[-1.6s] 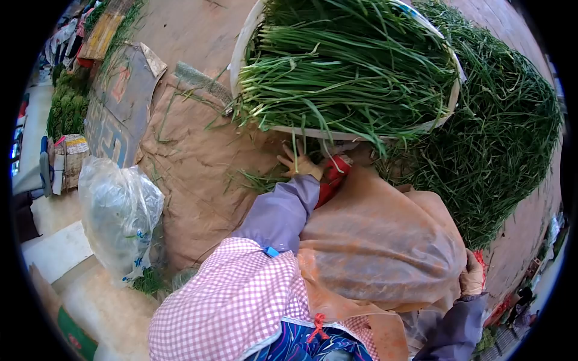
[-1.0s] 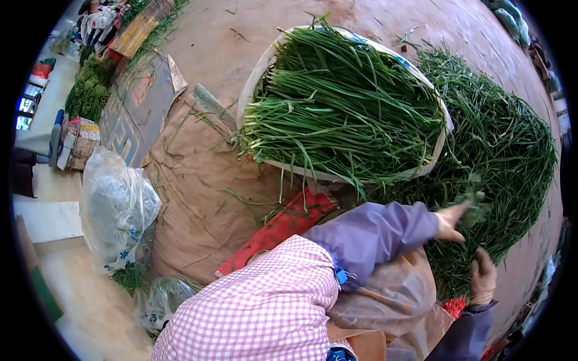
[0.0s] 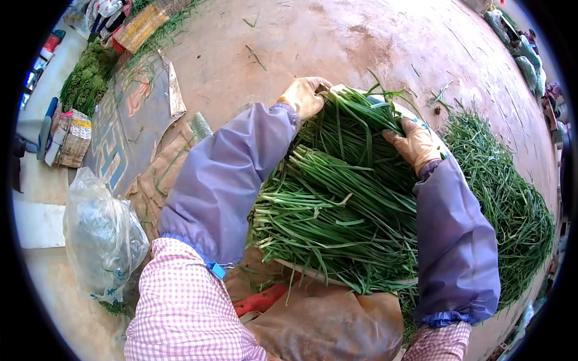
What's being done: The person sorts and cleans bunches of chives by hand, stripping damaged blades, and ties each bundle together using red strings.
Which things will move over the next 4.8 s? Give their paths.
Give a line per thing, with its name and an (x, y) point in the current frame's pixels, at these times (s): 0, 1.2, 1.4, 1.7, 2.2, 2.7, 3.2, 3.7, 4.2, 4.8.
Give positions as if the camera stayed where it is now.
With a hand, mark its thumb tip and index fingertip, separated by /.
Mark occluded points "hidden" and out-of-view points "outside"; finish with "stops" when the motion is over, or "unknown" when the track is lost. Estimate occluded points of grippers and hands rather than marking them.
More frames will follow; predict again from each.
bunch of green chives: (372, 117) (360, 150) (374, 133) (380, 121) (391, 124) (403, 127) (399, 122) (408, 131) (394, 135) (399, 150)
left hand: (322, 98)/(329, 91) (316, 109)/(318, 111) (282, 107)/(281, 96) (327, 125)/(322, 108) (317, 147)/(316, 140) (361, 181)/(336, 122) (393, 128)/(353, 104) (385, 162)/(341, 116) (386, 164)/(337, 116) (409, 163)/(389, 122)
right hand: (384, 135)/(393, 121) (367, 176)/(380, 134) (375, 155)/(382, 125) (382, 145)/(383, 125) (391, 147)/(395, 122) (403, 155)/(407, 133) (399, 166)/(403, 147) (401, 157)/(404, 138) (394, 162)/(396, 143) (385, 191)/(409, 149)

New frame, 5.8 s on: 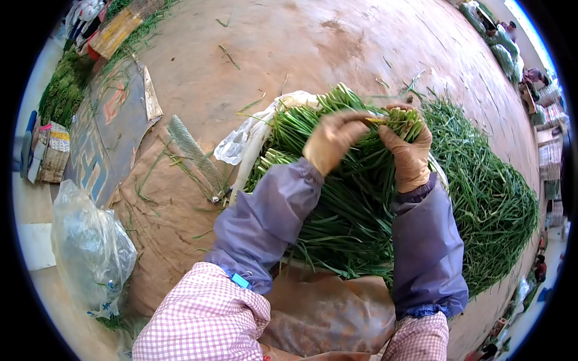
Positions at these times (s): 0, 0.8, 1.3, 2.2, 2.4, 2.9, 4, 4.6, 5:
bunch of green chives: (393, 140) (482, 307) outside outside outside outside (469, 322) (382, 344) (357, 340)
left hand: (370, 134)/(374, 113) (369, 153)/(370, 132) unknown
right hand: (381, 128)/(393, 107) (512, 316)/(517, 311) unknown

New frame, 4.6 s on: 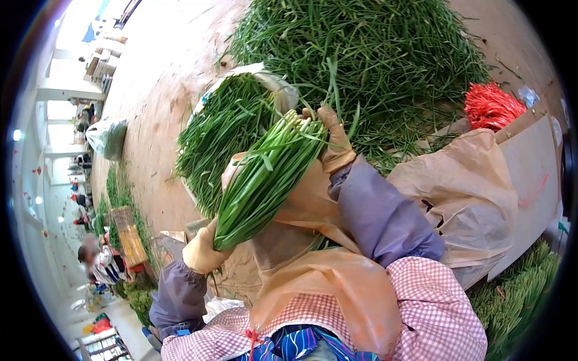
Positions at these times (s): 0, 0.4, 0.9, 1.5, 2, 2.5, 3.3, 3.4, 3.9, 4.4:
bunch of green chives: (265, 179) (260, 196) (264, 199) (267, 208) (277, 213) (280, 216) (284, 216) (286, 217) (286, 221) (275, 226)
left hand: (235, 244)/(231, 218) (235, 255)/(236, 237) (240, 255)/(237, 235) (242, 259)/(233, 228) (245, 260)/(237, 226) (248, 260)/(240, 228) (253, 259)/(240, 227) (252, 260)/(241, 227) (247, 259)/(241, 228) (246, 262)/(241, 227)
right hand: (327, 108)/(309, 109) (378, 54)/(377, 58) (312, 132)/(319, 135) (281, 163)/(280, 157) (323, 158)/(321, 148) (322, 184)/(322, 172) (367, 118)/(366, 116) (325, 162)/(327, 154) (365, 127)/(362, 124) (358, 126)/(367, 108)

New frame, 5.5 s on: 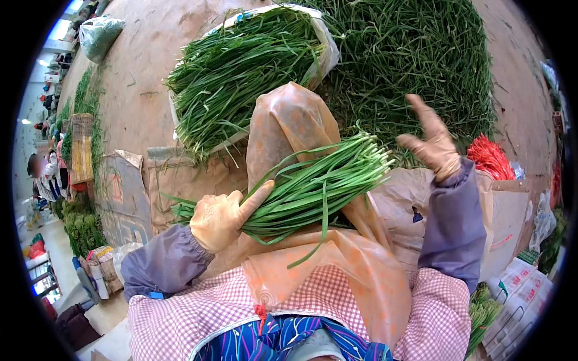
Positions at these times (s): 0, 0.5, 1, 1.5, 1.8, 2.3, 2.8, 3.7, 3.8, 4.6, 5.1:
bunch of green chives: (307, 191) (314, 183) (307, 173) (302, 160) (305, 156) (304, 106) (377, 25) (304, 154) (305, 153) (306, 156) (365, 65)
left hand: (243, 215)/(269, 181) (255, 219)/(264, 180) (250, 227)/(263, 202) (241, 235)/(268, 210) (241, 235)/(268, 214) (262, 189)/(276, 179) (333, 104)/(338, 99) (239, 223)/(266, 207) (241, 224)/(265, 207) (245, 222)/(271, 205) (319, 116)/(329, 104)
right hand: (401, 137)/(410, 96) (386, 132)/(383, 125) (448, 117)/(440, 119) (427, 114)/(417, 118) (396, 137)/(390, 118) (381, 121)/(378, 122) (398, 131)/(363, 122) (449, 103)/(441, 105) (419, 118)/(412, 116) (416, 134)/(422, 119) (357, 152)/(337, 160)

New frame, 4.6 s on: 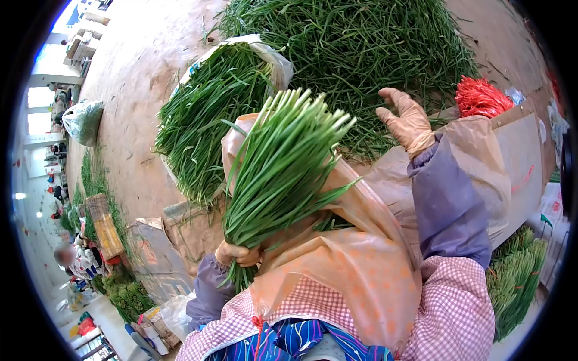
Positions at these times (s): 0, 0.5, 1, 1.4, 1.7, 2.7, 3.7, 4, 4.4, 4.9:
bunch of green chives: (280, 176) (260, 85) (311, 196) (300, 204) (311, 198) (330, 200) (329, 197) (329, 196) (324, 197) (330, 196)
left hand: (243, 251)/(265, 230) (239, 151)/(246, 136) (264, 265)/(266, 226) (209, 231)/(208, 200) (304, 161)/(293, 108) (333, 210)/(348, 176) (313, 206)/(332, 178) (311, 201)/(334, 178) (308, 195)/(331, 181) (308, 191)/(329, 179)
right hand: (381, 110)/(382, 92) (325, 154)/(312, 168) (347, 113)/(306, 112) (341, 112)/(291, 120) (346, 111)/(296, 120) (352, 185)/(352, 151) (449, 79)/(457, 68) (365, 156)/(363, 128) (346, 175)/(332, 161) (431, 86)/(437, 75)

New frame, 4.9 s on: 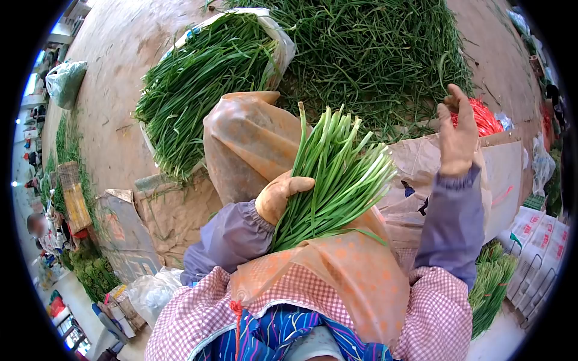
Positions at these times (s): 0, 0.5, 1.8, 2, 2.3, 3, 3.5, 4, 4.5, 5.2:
bunch of green chives: (330, 185) (325, 184) (339, 181) (343, 183) (328, 195) (557, 195) (492, 198) hidden hidden hidden
bunch of green chives: hidden hidden hidden hidden hidden hidden (202, 51) (202, 51) (188, 65) (189, 45)
left hand: (308, 177)/(329, 167) (314, 183)/(327, 164) (325, 186)/(333, 155) (350, 199)/(351, 154) (357, 199)/(344, 170) (358, 204)/(368, 186) (213, 134)/(216, 111) (132, 123)/(131, 118) (148, 107)/(146, 105) (141, 104)/(129, 104)
right hand: (442, 98)/(449, 89) (361, 153)/(362, 151) (431, 158)/(408, 133) (399, 165)/(374, 131) (367, 145)/(370, 114) unknown

